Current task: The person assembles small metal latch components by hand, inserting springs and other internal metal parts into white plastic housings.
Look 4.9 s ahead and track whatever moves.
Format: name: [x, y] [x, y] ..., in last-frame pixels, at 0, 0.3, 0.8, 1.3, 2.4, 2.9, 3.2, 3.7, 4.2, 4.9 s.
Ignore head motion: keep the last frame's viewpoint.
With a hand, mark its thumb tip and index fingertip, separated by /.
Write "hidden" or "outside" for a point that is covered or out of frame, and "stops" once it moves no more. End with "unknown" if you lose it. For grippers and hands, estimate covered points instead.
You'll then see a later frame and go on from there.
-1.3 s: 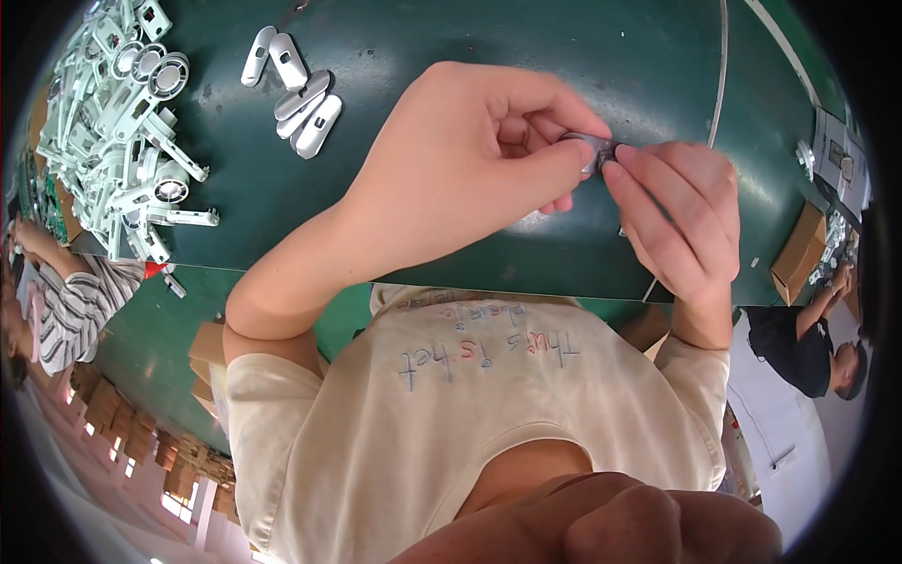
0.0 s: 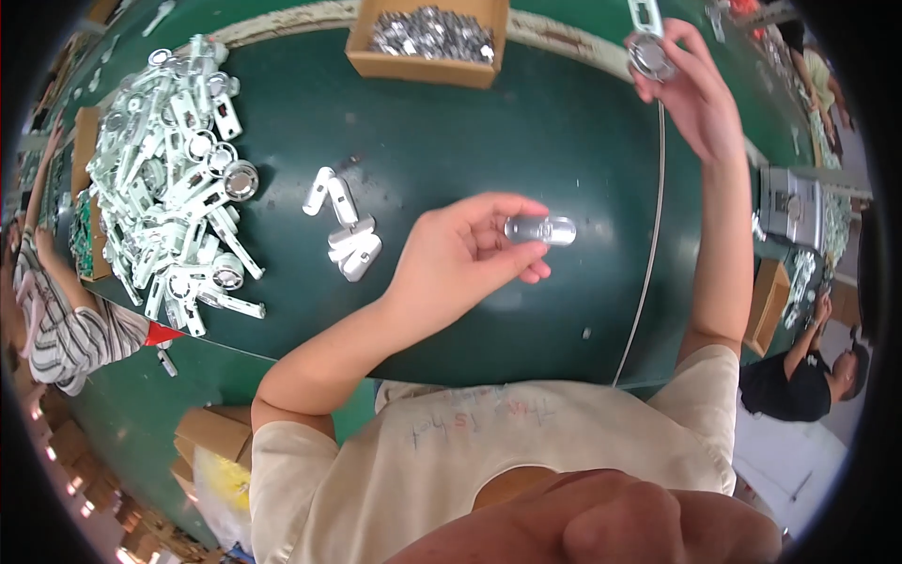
silver oval cover plate: [540, 230] [559, 248] hidden hidden hidden hidden hidden hidden hidden hidden
white mini fan housing: [648, 39] [660, 244] [599, 274] [589, 271] [560, 54] outside stops
bunch of silver cover plates: [345, 226] [345, 226] [345, 226] [345, 226] [345, 226] [424, 200] [505, 241] stops
silver oval cover plate: hidden hidden hidden hidden hidden hidden [500, 181] [498, 190] [558, 230] [578, 279]
small metal button: [586, 333] [586, 333] [586, 333] [586, 333] [586, 333] [586, 333] [586, 333] [573, 294] [603, 277] [590, 279]
left hand: [537, 253]/[542, 216] [550, 269]/[559, 229] [553, 291]/[566, 251] [557, 295]/[571, 249] [510, 200]/[452, 87] [463, 248]/[449, 170] [434, 130]/[446, 116] [496, 205]/[483, 181] [544, 243]/[553, 211] [557, 288]/[572, 263]
right hand: [677, 46]/[655, 31] [637, 301]/[641, 228] [602, 297]/[607, 261] [594, 296]/[601, 258] [571, 60]/[593, 51] [611, 45]/[615, 30] [605, 332]/[612, 291] [585, 300]/[590, 288] [602, 282]/[606, 261] [584, 293]/[596, 255]

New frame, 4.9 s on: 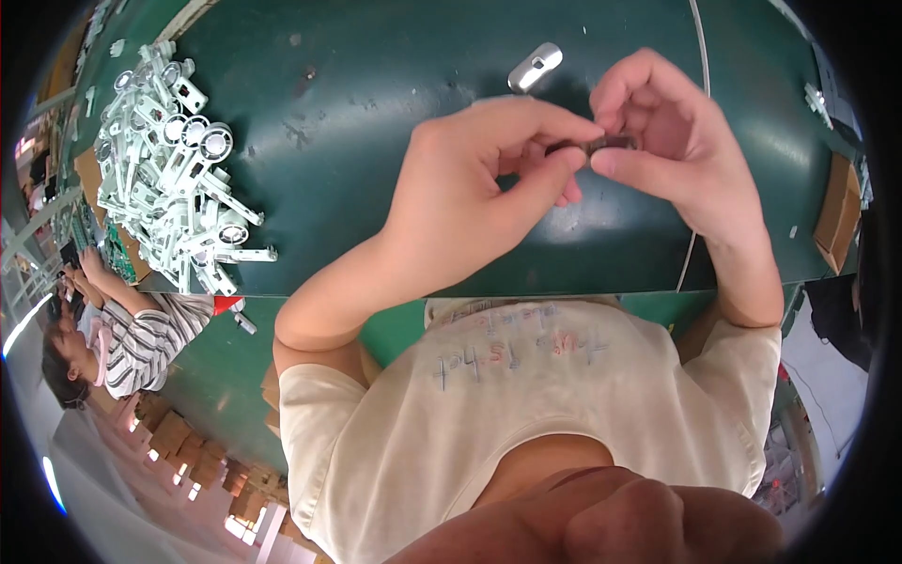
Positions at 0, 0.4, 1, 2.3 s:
silver oval cover plate: [589, 147] [524, 84] [468, 56] [533, 97]
left hand: [566, 164]/[582, 130] [532, 129]/[527, 69] [477, 88]/[472, 43] [534, 126]/[533, 65]
right hand: [604, 167]/[608, 113] [566, 105]/[541, 46] unknown

